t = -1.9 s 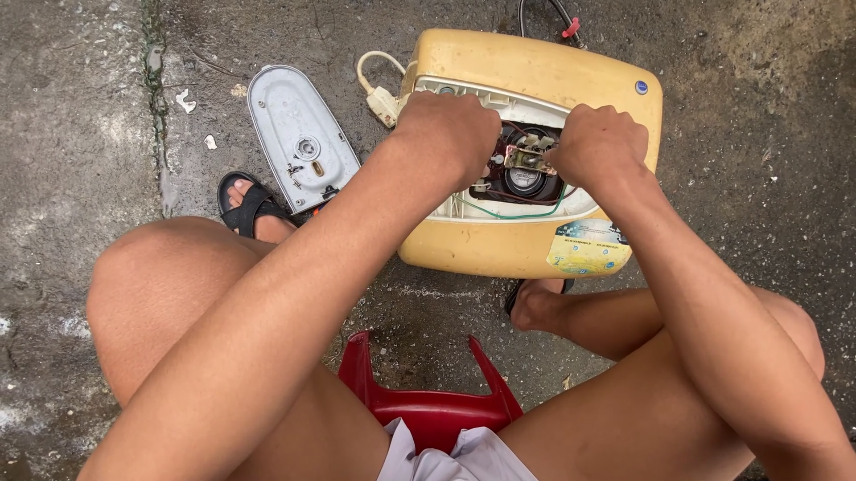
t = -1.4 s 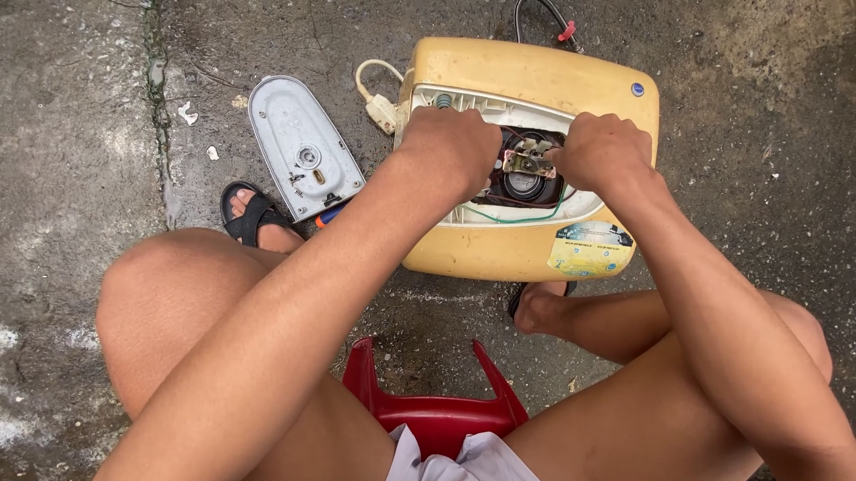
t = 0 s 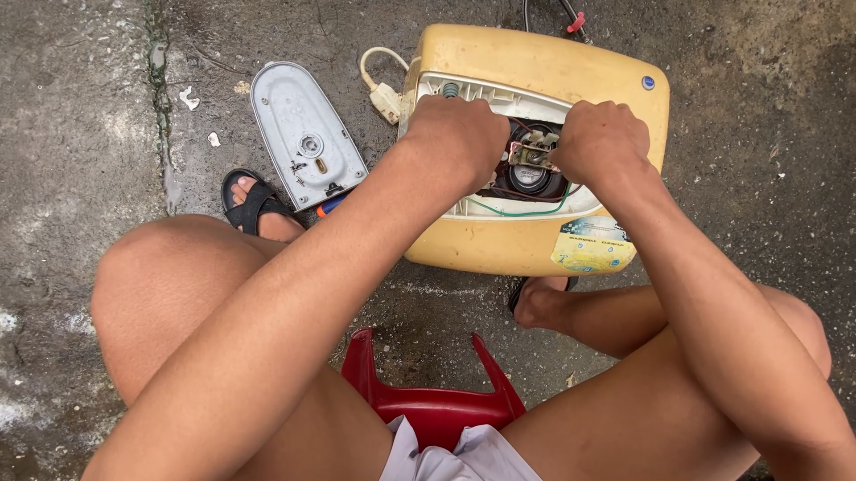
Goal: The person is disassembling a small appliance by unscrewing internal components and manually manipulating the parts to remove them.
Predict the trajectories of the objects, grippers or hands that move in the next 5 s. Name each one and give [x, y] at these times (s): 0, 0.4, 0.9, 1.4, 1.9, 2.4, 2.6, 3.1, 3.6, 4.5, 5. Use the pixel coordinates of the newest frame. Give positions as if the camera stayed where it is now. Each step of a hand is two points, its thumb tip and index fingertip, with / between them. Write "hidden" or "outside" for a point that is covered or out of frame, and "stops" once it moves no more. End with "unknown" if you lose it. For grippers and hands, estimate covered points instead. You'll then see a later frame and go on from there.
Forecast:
left hand: [487, 166]/[478, 154] [487, 164]/[477, 153] [490, 169]/[478, 157] [478, 162]/[481, 159] [479, 158]/[483, 150] [479, 157]/[482, 148] [479, 159]/[482, 147] [487, 162]/[476, 150] [485, 164]/[474, 152] [479, 163]/[479, 155] [462, 183]/[482, 166]
right hand: [570, 142]/[585, 144] [567, 138]/[595, 141] [562, 144]/[587, 146] [566, 152]/[575, 146] [558, 156]/[576, 143] [551, 157]/[580, 145] [549, 155]/[583, 142] [563, 145]/[586, 147] [566, 141]/[580, 147] [559, 159]/[578, 148] [566, 148]/[588, 149]

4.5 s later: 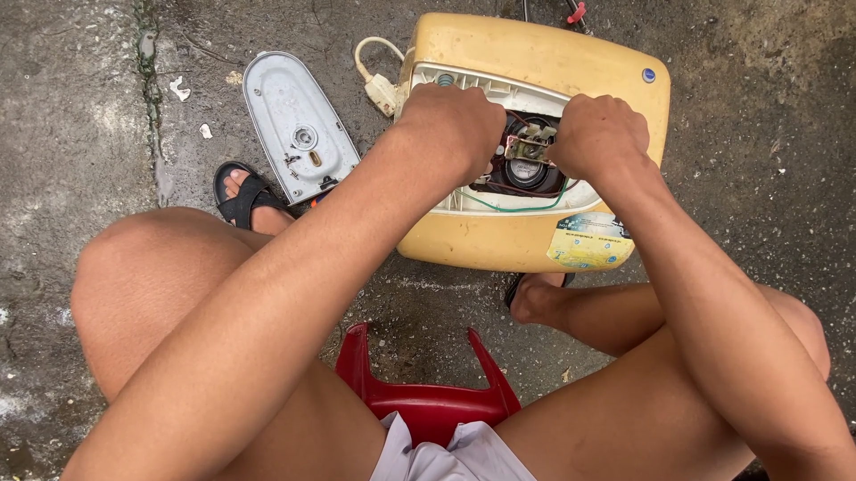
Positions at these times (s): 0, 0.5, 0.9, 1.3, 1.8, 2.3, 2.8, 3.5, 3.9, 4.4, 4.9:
left hand: [474, 154]/[475, 145] [458, 175]/[479, 157] [455, 181]/[487, 155] [457, 209]/[490, 144] stops
right hand: [557, 151]/[577, 140] [565, 140]/[587, 141] [563, 132]/[572, 141] [568, 136]/[561, 140] [570, 144]/[565, 132] [557, 142]/[570, 131] [565, 145]/[571, 135] stops

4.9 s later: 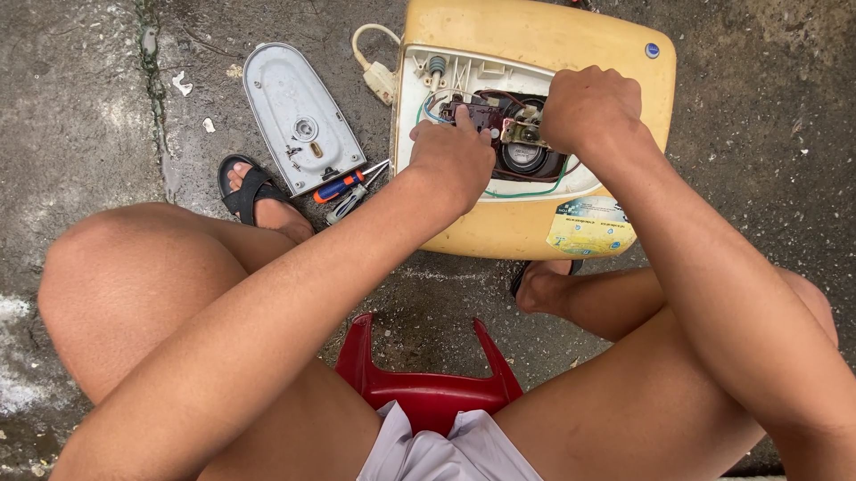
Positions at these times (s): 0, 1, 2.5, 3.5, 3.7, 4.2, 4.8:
left hand: [453, 199]/[488, 133] [454, 196]/[487, 134] [456, 178]/[484, 142] [457, 189]/[481, 152] [459, 190]/[481, 155] [468, 182]/[495, 156] [467, 178]/[473, 158]
right hand: [567, 129]/[569, 114] [564, 127]/[570, 105] [572, 111]/[571, 109] [541, 138]/[583, 114] [545, 137]/[585, 123] [539, 138]/[581, 124] [564, 127]/[570, 115]

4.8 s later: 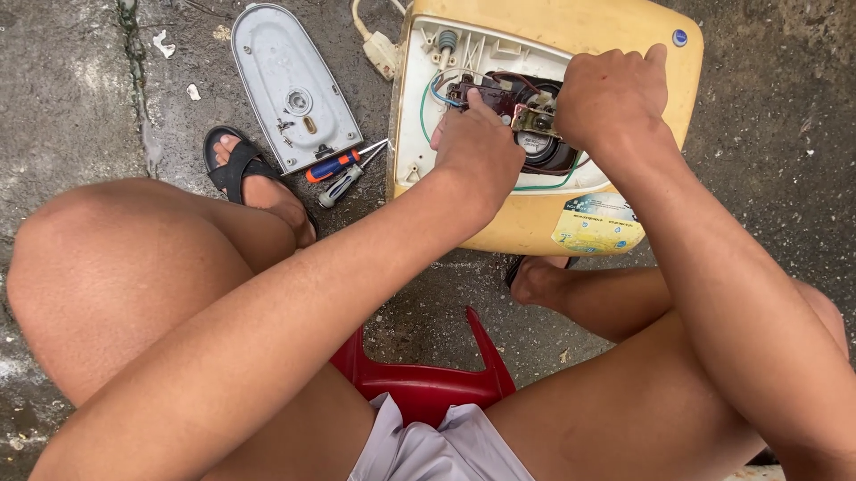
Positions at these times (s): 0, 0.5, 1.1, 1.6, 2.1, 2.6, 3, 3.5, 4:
left hand: [474, 166]/[481, 144] [475, 167]/[483, 148] [478, 167]/[486, 150] [477, 170]/[487, 148] [476, 168]/[495, 148] [478, 166]/[493, 150] [478, 170]/[500, 151] [476, 172]/[505, 148] [476, 170]/[495, 151]
right hand: [581, 116]/[587, 103] [553, 133]/[595, 101] [579, 120]/[597, 104] [562, 122]/[597, 99] [567, 120]/[610, 119] [558, 113]/[598, 100] [564, 116]/[593, 101] [562, 110]/[597, 95] [583, 112]/[589, 98]

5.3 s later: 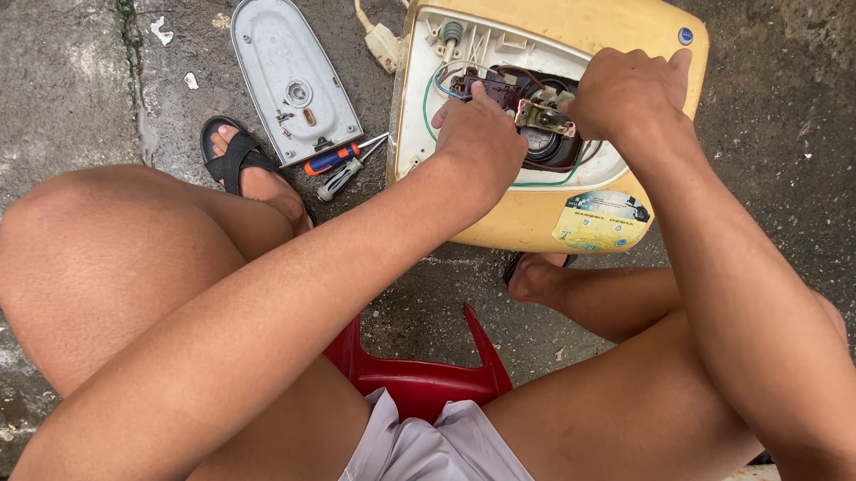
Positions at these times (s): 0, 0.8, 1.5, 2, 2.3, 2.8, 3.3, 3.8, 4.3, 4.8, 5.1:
right hand: [562, 107]/[606, 98] [570, 109]/[597, 104] [558, 117]/[597, 101] [561, 107]/[604, 102] [561, 106]/[597, 105] [565, 118]/[591, 97] [560, 120]/[598, 101] [604, 108]/[607, 97] [603, 97]/[599, 93] [578, 91]/[580, 85] [589, 84]/[584, 82]

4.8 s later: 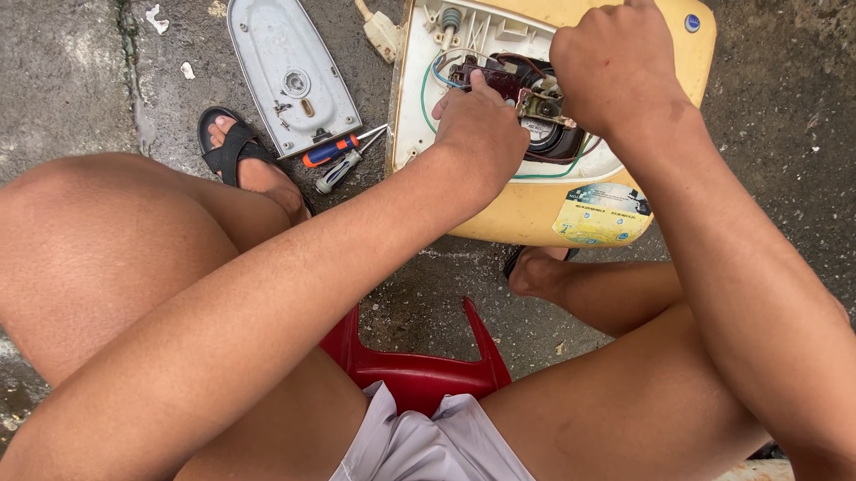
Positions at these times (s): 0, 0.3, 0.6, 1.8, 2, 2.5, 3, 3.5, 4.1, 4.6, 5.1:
small metal wrench: hidden hidden [556, 75] [587, 82] [601, 95] [597, 103] [590, 91] [567, 81] [595, 59] stops
left hand: [480, 149]/[496, 135] [478, 152]/[494, 131] [477, 151]/[492, 124] [471, 151]/[497, 115] stops
right hand: [581, 80]/[583, 74] [592, 72]/[588, 70] [593, 66]/[593, 72] [598, 91]/[591, 75] [605, 102]/[597, 100] [627, 99]/[623, 95] [597, 94]/[598, 110] [585, 82]/[590, 103] [583, 75]/[579, 86] [588, 71]/[580, 87] [596, 55]/[585, 67]

